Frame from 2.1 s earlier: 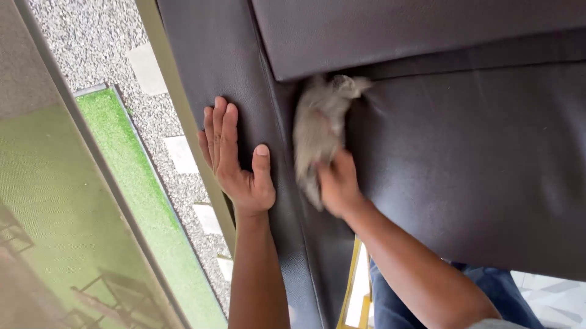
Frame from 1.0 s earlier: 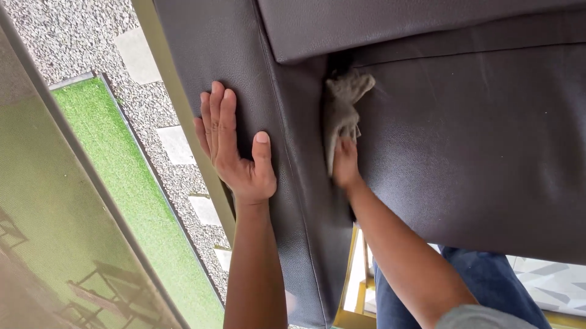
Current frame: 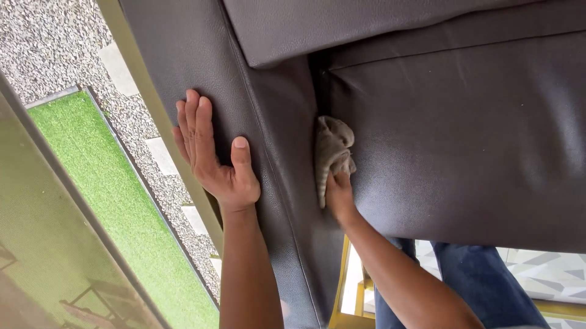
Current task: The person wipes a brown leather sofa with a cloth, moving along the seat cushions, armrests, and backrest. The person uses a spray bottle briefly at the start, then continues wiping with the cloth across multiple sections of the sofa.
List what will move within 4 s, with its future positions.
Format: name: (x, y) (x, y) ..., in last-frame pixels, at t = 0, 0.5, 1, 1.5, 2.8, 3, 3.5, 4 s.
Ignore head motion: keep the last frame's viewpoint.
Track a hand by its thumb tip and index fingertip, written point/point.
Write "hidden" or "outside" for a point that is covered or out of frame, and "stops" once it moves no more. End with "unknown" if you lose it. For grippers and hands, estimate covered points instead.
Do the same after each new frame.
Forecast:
grey-beige cleaning cloth: (333, 151) (333, 151) (337, 171) (319, 132) (343, 184) (340, 201) (342, 196) (347, 222)
left hand: (239, 134)/(201, 97) (236, 138)/(203, 100) (236, 139)/(205, 104) (234, 137)/(204, 101) (288, 253)/(263, 229) (288, 250)/(261, 229) (287, 248)/(259, 227) (309, 268)/(279, 245)
right hand: (328, 164)/(323, 164) (325, 166)/(317, 173) (337, 190)/(330, 183) (318, 174)/(314, 186) (354, 218)/(344, 222) (364, 223)/(354, 223) (344, 219)/(331, 217) (345, 242)/(333, 237)

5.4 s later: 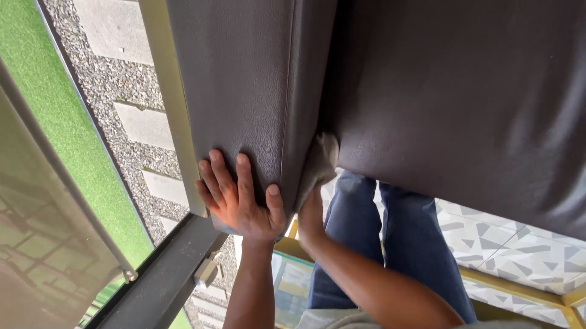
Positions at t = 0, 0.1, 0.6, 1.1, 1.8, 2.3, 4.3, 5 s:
grey-beige cleaning cloth: (320, 164) (305, 198) (274, 92) (238, 63) (218, 174) (217, 142) outside outside
left hand: (275, 184)/(241, 152) (263, 188)/(235, 156) (228, 202)/(229, 181) (212, 207)/(209, 191) (211, 257)/(205, 234) (199, 262)/(195, 229) (250, 130)/(218, 108) (247, 132)/(206, 98)
right hand: (309, 191)/(301, 174) (295, 211)/(296, 184) (243, 192)/(233, 146) (212, 154)/(208, 103) (224, 227)/(210, 211) (218, 184)/(211, 156) outside outside

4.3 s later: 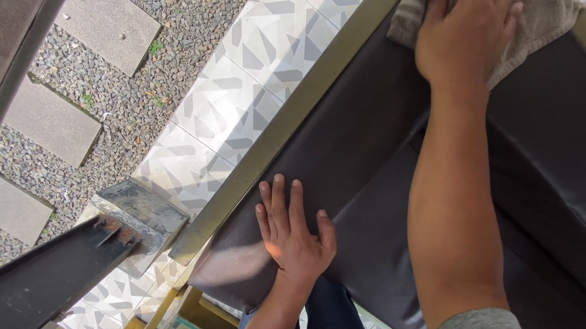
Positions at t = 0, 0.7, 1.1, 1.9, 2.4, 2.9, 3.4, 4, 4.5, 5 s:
grey-beige cleaning cloth: (499, 27) (409, 75) (340, 149) (222, 267) (200, 280) (225, 277) (230, 256) (260, 217) (251, 211) (229, 252)
left hand: (318, 211)/(296, 184) (318, 212)/(304, 177) (305, 252)/(292, 219) outside/(200, 317) (221, 314)/(210, 281) (203, 275)/(211, 242) (212, 270)/(224, 238) (247, 225)/(256, 205) (252, 212)/(252, 198) (229, 268)/(225, 236)
right hand: (430, 2)/outside (369, 108)/(387, 65) (304, 192)/(309, 156) outside/(200, 320) (227, 309)/(211, 298) (209, 284)/(218, 214) (216, 274)/(214, 225) (240, 251)/(251, 218) (260, 240)/(273, 213) (236, 252)/(249, 222)

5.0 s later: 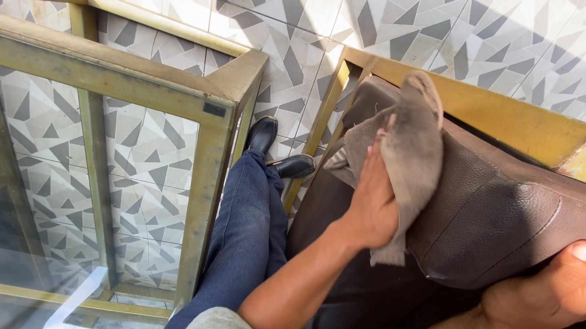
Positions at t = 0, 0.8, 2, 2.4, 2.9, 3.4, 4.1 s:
grey-beige cleaning cloth: (403, 155) (389, 145) (357, 144) (340, 139) (322, 177) (303, 213) (307, 204)
left hand: (413, 182)/(397, 125) (436, 165)/(428, 106) (376, 160)/(360, 126) (347, 151)/(339, 130) (328, 172)/(325, 155) (310, 209)/(310, 193) (311, 204)/(314, 191)
right hand: outside (562, 261)/outside (544, 268)/outside (402, 233)/(447, 248) (383, 187)/(402, 182) (379, 189)/(400, 178) (377, 189)/(400, 178)

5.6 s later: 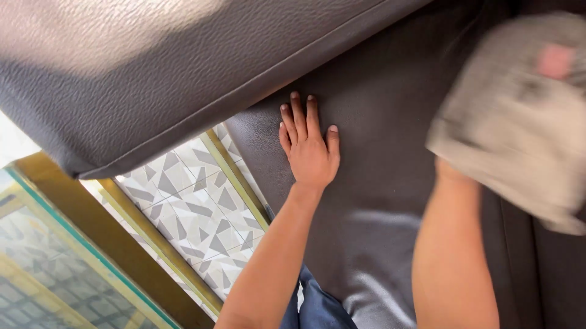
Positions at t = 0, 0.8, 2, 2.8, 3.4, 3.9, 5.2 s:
grey-beige cleaning cloth: (513, 123) (440, 53) (461, 62) (392, 86) (540, 35) (557, 14) outside
left hand: (329, 127)/(310, 99) (327, 138)/(311, 109) (330, 140)/(313, 113) (414, 87)/(424, 62) outside outside outside
right hand: (372, 77)/(417, 42) (381, 83)/(393, 66) (439, 68)/(446, 46) outside outside outside outside

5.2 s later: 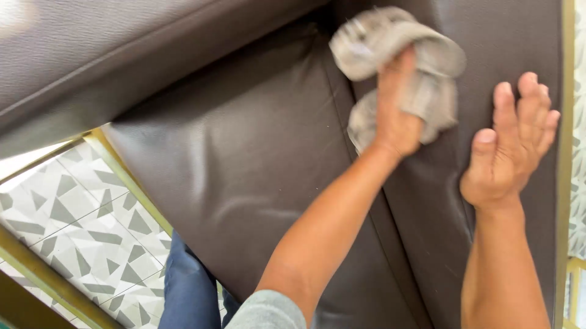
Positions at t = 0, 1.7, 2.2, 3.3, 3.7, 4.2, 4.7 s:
grey-beige cleaning cloth: (398, 78) (402, 148) (417, 202) (386, 152) (407, 167) (412, 205) (420, 250)
left hand: (421, 83)/(408, 49) (407, 143)/(407, 116) (413, 193)/(410, 179) (398, 164)/(381, 139) (421, 189)/(408, 157) (421, 226)/(409, 191) (432, 259)/(417, 220)

